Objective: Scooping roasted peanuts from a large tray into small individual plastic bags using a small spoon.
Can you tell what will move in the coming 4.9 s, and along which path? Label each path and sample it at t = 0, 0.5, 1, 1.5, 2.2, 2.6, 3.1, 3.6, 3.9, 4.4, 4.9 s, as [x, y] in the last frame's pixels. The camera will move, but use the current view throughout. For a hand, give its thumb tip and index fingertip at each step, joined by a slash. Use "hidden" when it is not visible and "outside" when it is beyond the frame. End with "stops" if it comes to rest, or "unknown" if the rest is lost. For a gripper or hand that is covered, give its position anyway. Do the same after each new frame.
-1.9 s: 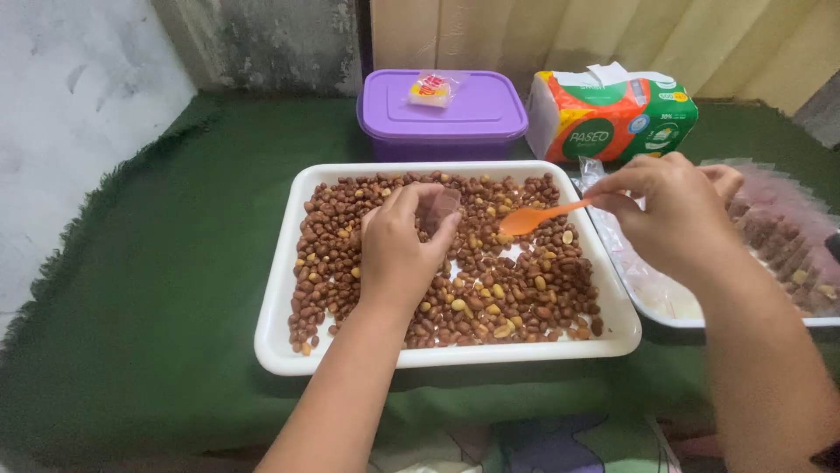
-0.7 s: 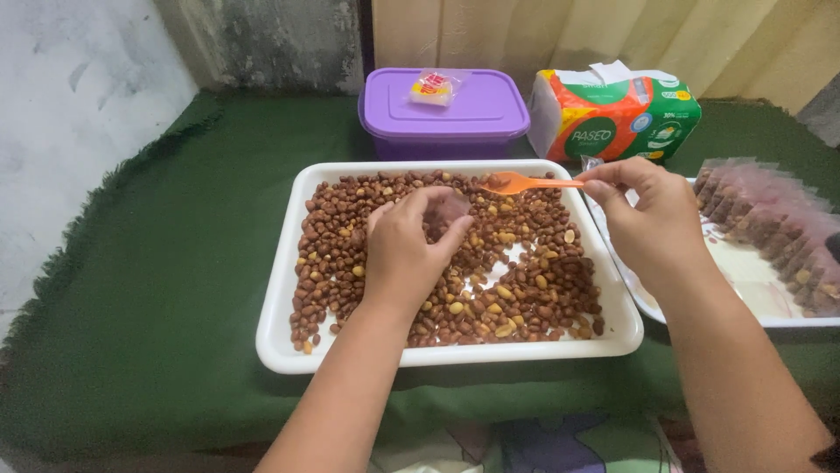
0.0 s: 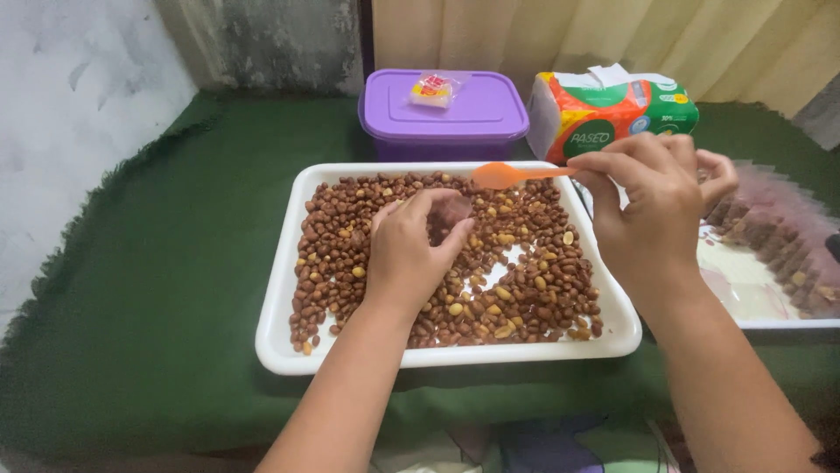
small orange plastic spoon: [516, 175] [509, 212] [514, 210] [511, 216] [497, 228] [502, 221] [500, 217] [517, 242] [537, 248] [487, 256] [480, 253]
small plastic bag with peanuts: [448, 215] [446, 215] [425, 203] [422, 199] [424, 196] [426, 197] [427, 198] stops
left hand: [470, 222]/[458, 199] [470, 228]/[454, 199] [434, 190]/[434, 181] [449, 195]/[428, 173] [447, 193]/[425, 171] [446, 193]/[427, 172] [446, 196]/[429, 175] [445, 196]/[428, 175] [446, 198]/[430, 176] stops
right hand: [573, 160]/[572, 171] [561, 213]/[560, 214] [565, 211]/[563, 214] [564, 216]/[560, 218] [558, 217]/[548, 226] [566, 215]/[556, 224] [559, 218]/[548, 222] [569, 215]/[549, 218] [578, 220]/[572, 200] [530, 242]/[520, 240] [519, 250]/[511, 249]

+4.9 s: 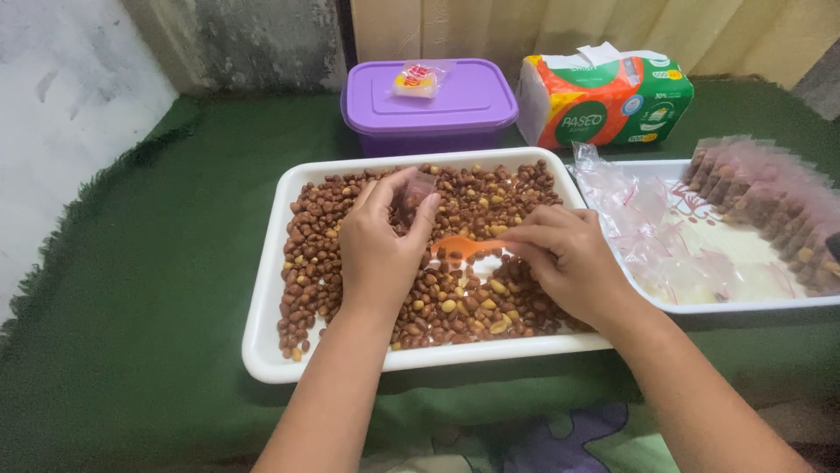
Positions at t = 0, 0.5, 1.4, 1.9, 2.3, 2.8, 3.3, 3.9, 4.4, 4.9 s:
small orange plastic spoon: [470, 247] [506, 197] [494, 200] [506, 191] [494, 216] [490, 230] [474, 245] [475, 233] [504, 189] [488, 201]
small plastic bag with peanuts: [415, 196] [428, 205] [450, 217] [437, 207] [410, 201] [406, 195] [408, 196] [417, 197] [439, 212] [440, 216]
left hand: [434, 195]/[417, 171] [451, 210]/[432, 183] [476, 227]/[460, 198] [458, 215]/[440, 187] [425, 192]/[422, 183] [421, 188]/[416, 173] [423, 189]/[414, 170] [435, 195]/[420, 168] [462, 218]/[444, 179] [460, 224]/[437, 170]
right hand: [510, 242]/[502, 241] [549, 206]/[542, 203] [545, 206]/[534, 198] [555, 199]/[549, 193] [546, 208]/[536, 209] [539, 213]/[527, 220] [519, 232]/[515, 234] [517, 231]/[510, 228] [551, 200]/[545, 199] [532, 208]/[528, 202]

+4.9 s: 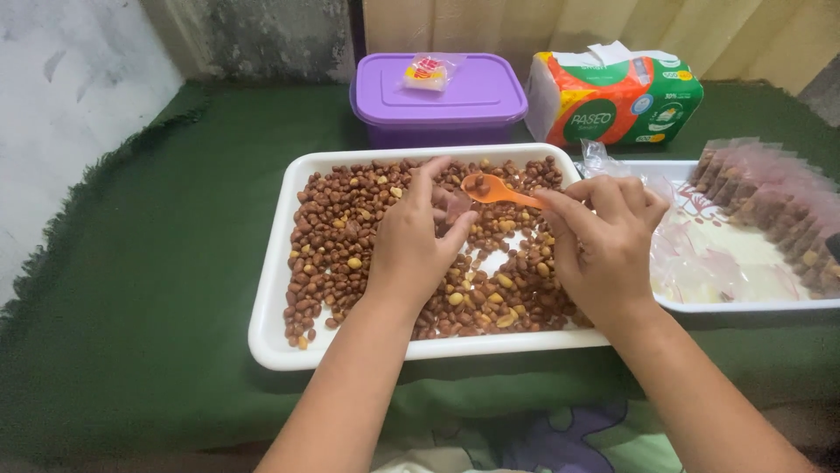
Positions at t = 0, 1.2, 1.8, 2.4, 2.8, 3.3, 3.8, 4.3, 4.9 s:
small orange plastic spoon: [503, 193] [498, 209] [477, 197] stops
small plastic bag with peanuts: [450, 209] [444, 205] [516, 233] [513, 230] [514, 228] [518, 227] stops
left hand: [470, 217]/[449, 162] [466, 213]/[439, 161] [522, 255]/[531, 162] [528, 243]/[522, 187] [532, 239]/[524, 184] [511, 241]/[520, 194] [512, 236]/[527, 190] [513, 240]/[522, 190] [523, 229]/[524, 212]
right hand: [544, 203]/[539, 196] [537, 222]/[538, 209] [520, 232]/[521, 201] [533, 223]/[527, 215] [534, 221]/[526, 209] stops

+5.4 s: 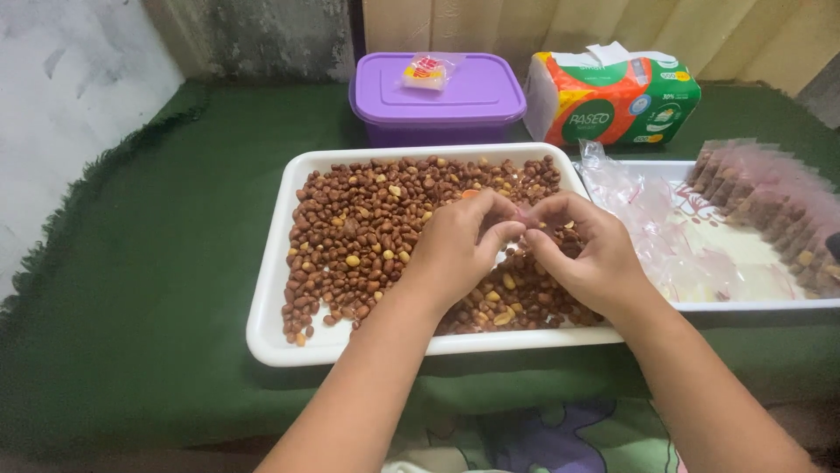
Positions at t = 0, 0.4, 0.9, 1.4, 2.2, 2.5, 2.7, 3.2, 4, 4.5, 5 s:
left hand: [516, 225]/[517, 217] [522, 228]/[522, 181] [525, 234]/[531, 192] [524, 239]/[534, 204] [515, 214]/[521, 203] [520, 223]/[527, 211] [520, 228]/[527, 209] [520, 229]/[530, 210] [516, 232]/[526, 205] [526, 245]/[524, 181] [527, 242]/[523, 190]
right hand: [526, 236]/[525, 222] [530, 240]/[530, 229] [529, 238]/[529, 233] [526, 239]/[526, 239] [529, 234]/[527, 227] [532, 241]/[527, 234] [531, 238]/[526, 232] [527, 241]/[528, 234] [543, 217]/[541, 215] [526, 222]/[528, 223] [520, 228]/[517, 219]

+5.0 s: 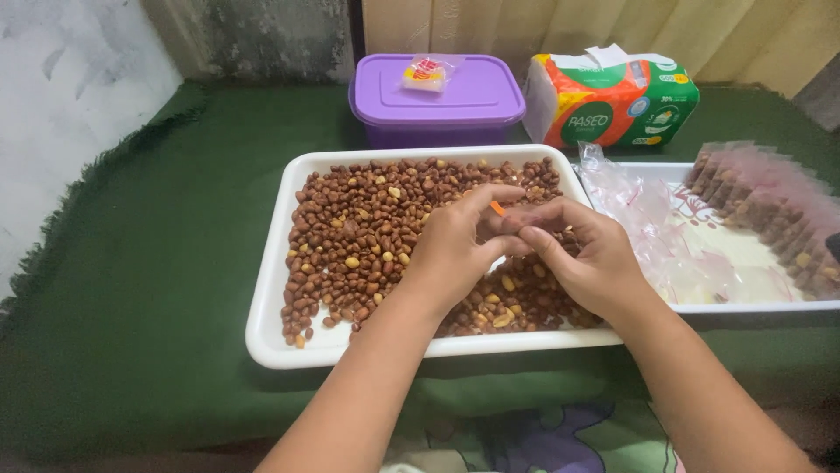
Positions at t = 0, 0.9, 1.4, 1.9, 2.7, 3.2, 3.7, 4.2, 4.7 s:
left hand: [526, 244]/[523, 192] [520, 220]/[522, 215] [519, 210]/[523, 213] [515, 206]/[522, 216] [521, 241]/[528, 202] [525, 236]/[527, 198] [527, 244]/[525, 193] [524, 230]/[520, 218] [528, 222]/[524, 210]
right hand: [520, 230]/[517, 221] [532, 216]/[530, 207] [539, 210]/[535, 206] [528, 221]/[529, 209] [527, 223]/[520, 225] [528, 224]/[524, 218] [530, 219]/[525, 212] [534, 213]/[529, 205] [529, 224]/[528, 223]

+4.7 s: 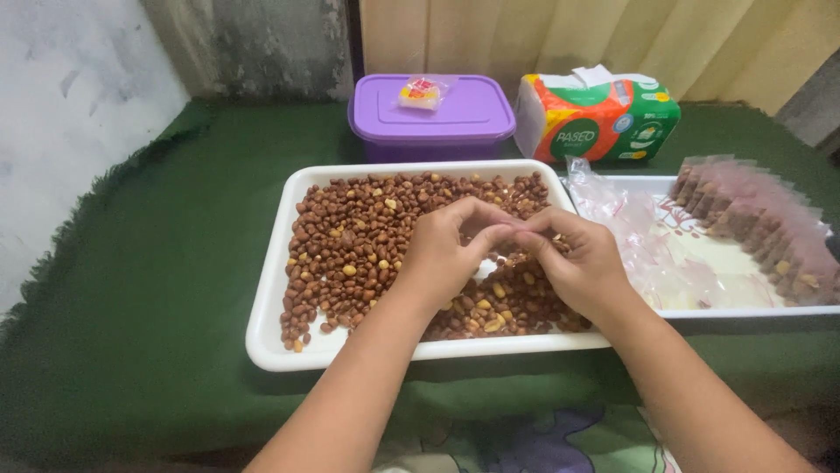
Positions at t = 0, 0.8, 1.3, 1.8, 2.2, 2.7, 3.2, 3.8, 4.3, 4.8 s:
small plastic bag with peanuts: [509, 234] [749, 222] [752, 228] [749, 235] [749, 211] [741, 218] [731, 226] stops
small empty clear plastic bag: hidden hidden hidden hidden hidden [732, 239] [584, 197] [520, 215] [514, 208] [501, 199]
left hand: [516, 229]/[512, 219] [739, 207]/[732, 203] [747, 217]/[747, 214] [731, 218]/[726, 208] [737, 192]/[731, 183] [683, 172]/[683, 171] [581, 190]/[572, 171] [520, 215]/[508, 178] [503, 204]/[497, 174] [489, 199]/[477, 169]
right hand: [518, 231]/[516, 231] [776, 221]/[771, 209] [752, 237]/[761, 218] [735, 246]/[759, 225] [733, 283]/[724, 270] [779, 262]/[726, 245] [593, 193]/[606, 165] [544, 209]/[550, 174] [537, 213]/[547, 174] [555, 210]/[567, 173]

